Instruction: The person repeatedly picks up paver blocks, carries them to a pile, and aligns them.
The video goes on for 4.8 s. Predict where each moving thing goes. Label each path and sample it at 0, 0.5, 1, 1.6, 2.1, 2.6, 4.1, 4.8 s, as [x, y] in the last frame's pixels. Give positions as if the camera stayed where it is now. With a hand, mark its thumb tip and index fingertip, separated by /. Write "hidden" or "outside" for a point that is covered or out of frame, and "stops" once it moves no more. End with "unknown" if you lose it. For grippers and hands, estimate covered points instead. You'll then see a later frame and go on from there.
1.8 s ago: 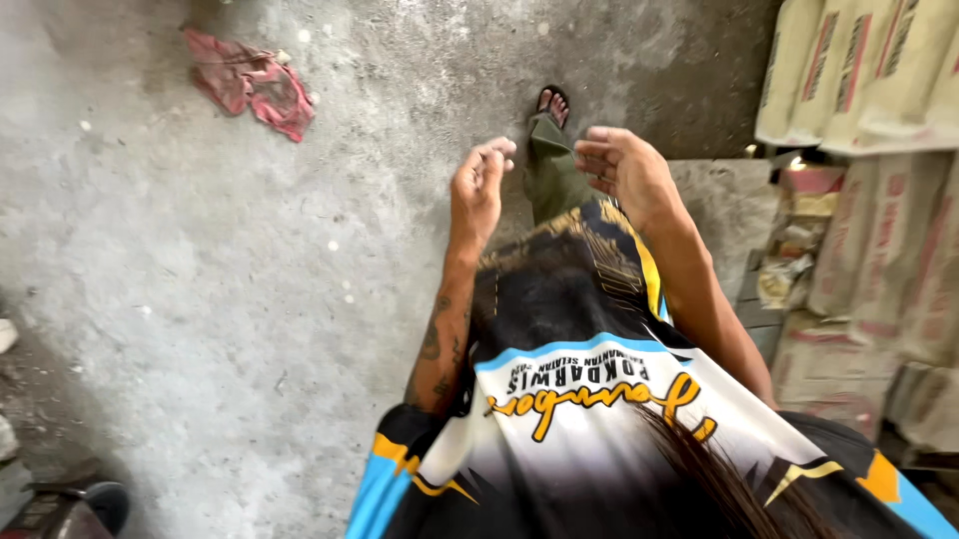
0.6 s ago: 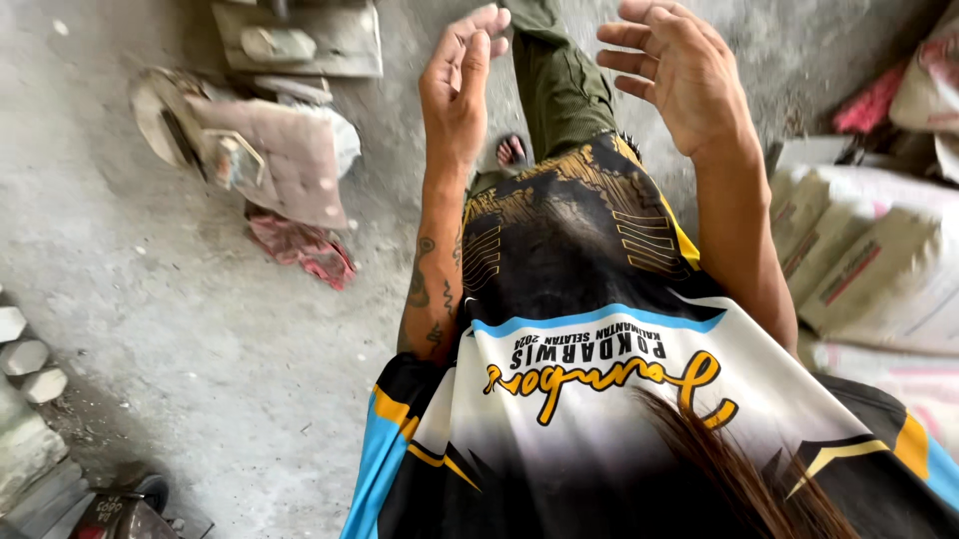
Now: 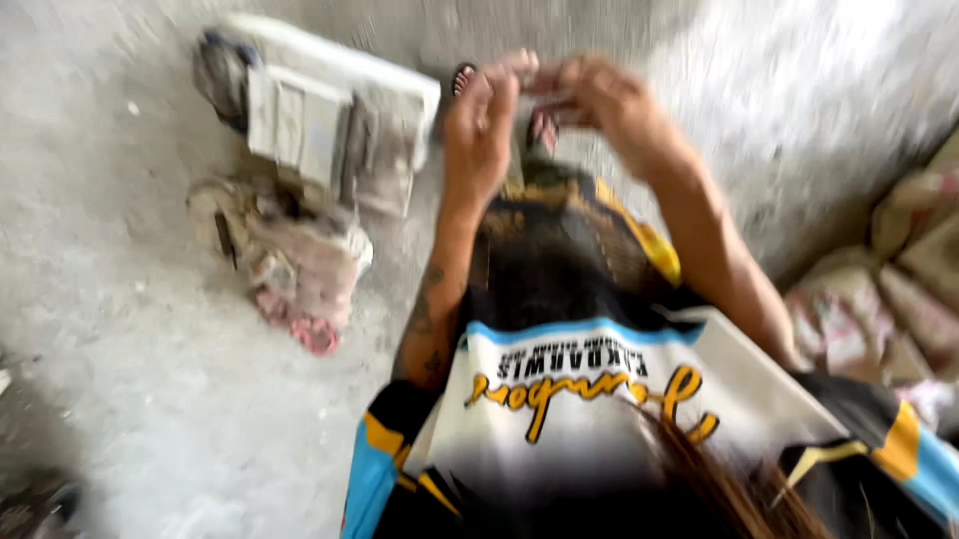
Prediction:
left hand: [508, 83]/[532, 63] outside unknown
right hand: [574, 67]/[538, 81] outside unknown

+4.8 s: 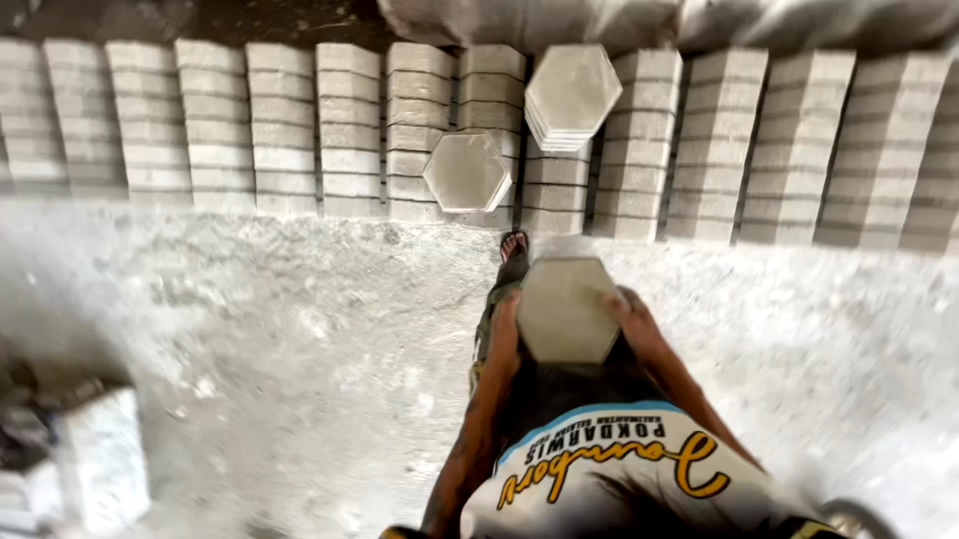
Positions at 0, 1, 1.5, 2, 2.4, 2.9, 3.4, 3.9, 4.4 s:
small stack of grey hexagonal paver blocks: [568, 310] outside outside outside outside outside outside outside outside
left hand: [512, 288]/[517, 290] outside/[435, 538] outside outside outside outside outside outside outside
right hand: [598, 290]/[606, 288] [401, 527]/[416, 479] outside outside outside outside outside outside outside

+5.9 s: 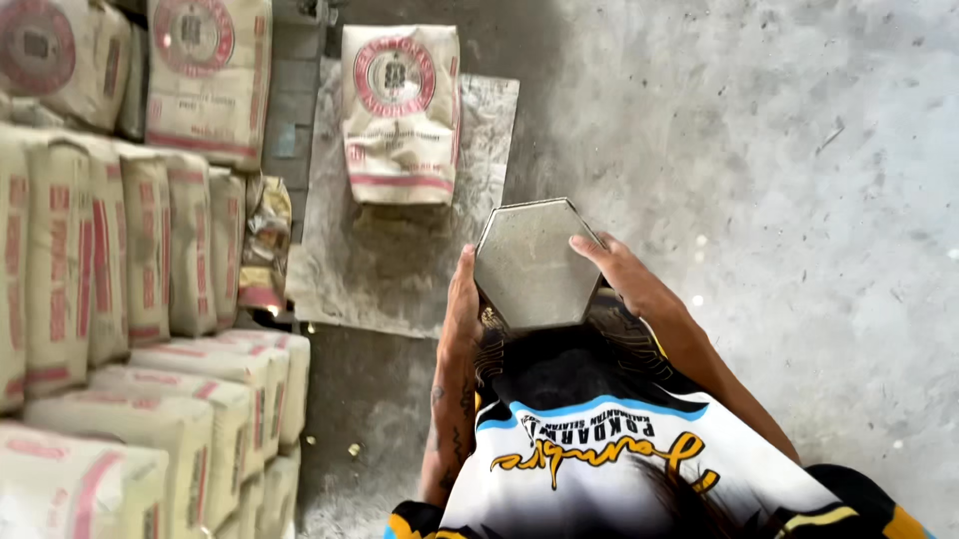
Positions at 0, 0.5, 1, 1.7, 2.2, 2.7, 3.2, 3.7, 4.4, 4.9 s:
small stack of grey hexagonal paver blocks: [538, 265] outside outside outside outside outside outside outside outside outside
left hand: [474, 242]/[491, 246] outside outside outside outside outside outside outside outside outside
right hand: [568, 232]/[595, 235] outside outside outside outside outside outside outside outside outside

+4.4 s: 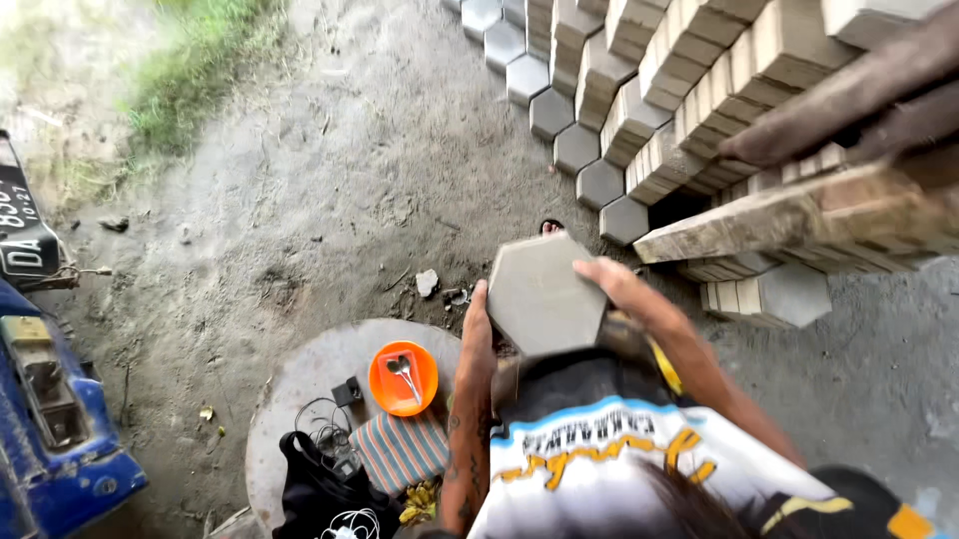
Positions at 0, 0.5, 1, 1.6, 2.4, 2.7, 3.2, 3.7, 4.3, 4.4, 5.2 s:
small stack of grey hexagonal paver blocks: [545, 293] [504, 29] outside outside outside outside outside outside outside outside outside
left hand: [487, 277]/[505, 291] [455, 18]/[467, 52] outside outside outside outside outside outside outside outside outside
right hand: [568, 267]/[575, 277] outside/[532, 7] outside outside outside outside outside outside outside outside outside

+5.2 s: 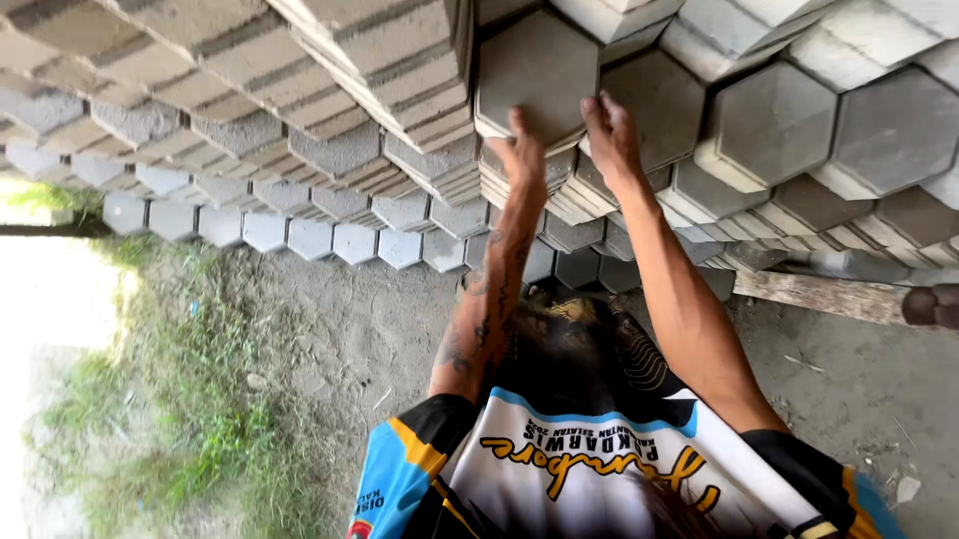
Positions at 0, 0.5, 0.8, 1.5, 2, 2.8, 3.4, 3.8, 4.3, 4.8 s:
small stack of grey hexagonal paver blocks: [536, 78] [537, 90] [545, 128] [556, 129] [536, 118] [541, 83] [543, 98] [543, 100] [537, 126] [540, 127]
left hand: [514, 110]/[488, 144] [504, 125]/[485, 136] [502, 162]/[495, 175] [526, 166]/[520, 175] [488, 131]/[493, 158] [504, 92]/[500, 123] [506, 94]/[502, 132] [513, 131]/[504, 160] [506, 162]/[490, 169] [508, 158]/[505, 177]
right hand: [589, 99]/[606, 90] [593, 94]/[608, 83] [587, 161]/[604, 141] [555, 205]/[615, 158] [540, 191]/[599, 132] [553, 155]/[609, 96] [574, 137]/[590, 128] [593, 108]/[613, 94] [593, 126]/[629, 94] [578, 165]/[585, 177]

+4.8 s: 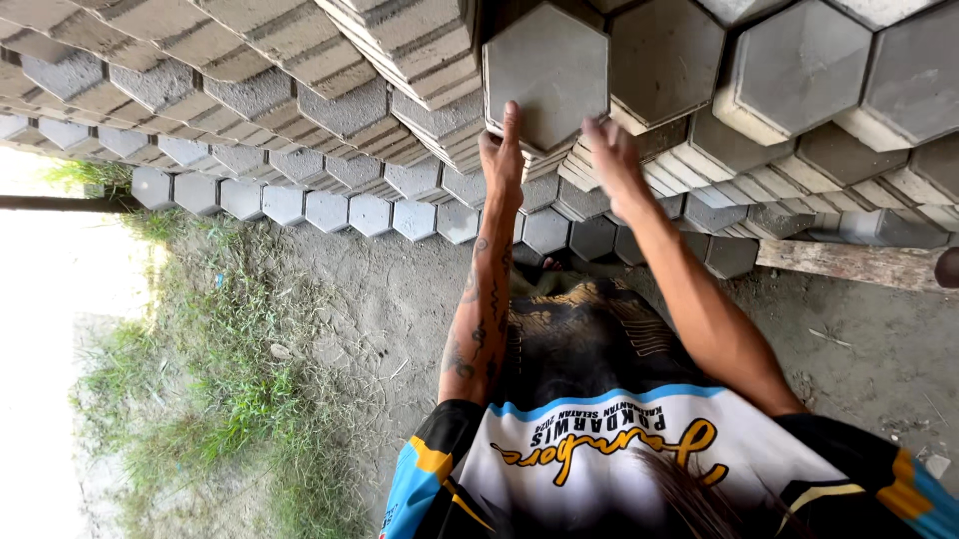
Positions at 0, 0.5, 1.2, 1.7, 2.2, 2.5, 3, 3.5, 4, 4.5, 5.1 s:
small stack of grey hexagonal paver blocks: [545, 78] [538, 54] [540, 26] [546, 27] [548, 27] [547, 68] [558, 87] [554, 85] [547, 52] [541, 21] [537, 34]
left hand: [511, 109]/[510, 133] [480, 52]/[494, 94] [490, 27]/[508, 65] [509, 28]/[510, 64] [514, 53]/[511, 80] [518, 104]/[525, 102] [540, 131]/[517, 151] [534, 125]/[535, 149] [491, 53]/[501, 91] [478, 13]/[497, 53] [500, 46]/[503, 81]
right hand: [583, 113]/[593, 131] [536, 84]/[543, 92] [526, 76]/[527, 85] [551, 94]/[616, 52] [575, 104]/[600, 73] [582, 94]/[615, 80] [591, 126]/[621, 129] [589, 107]/[609, 111] [530, 85]/[523, 88] [528, 49]/[520, 63] [593, 53]/[578, 75]

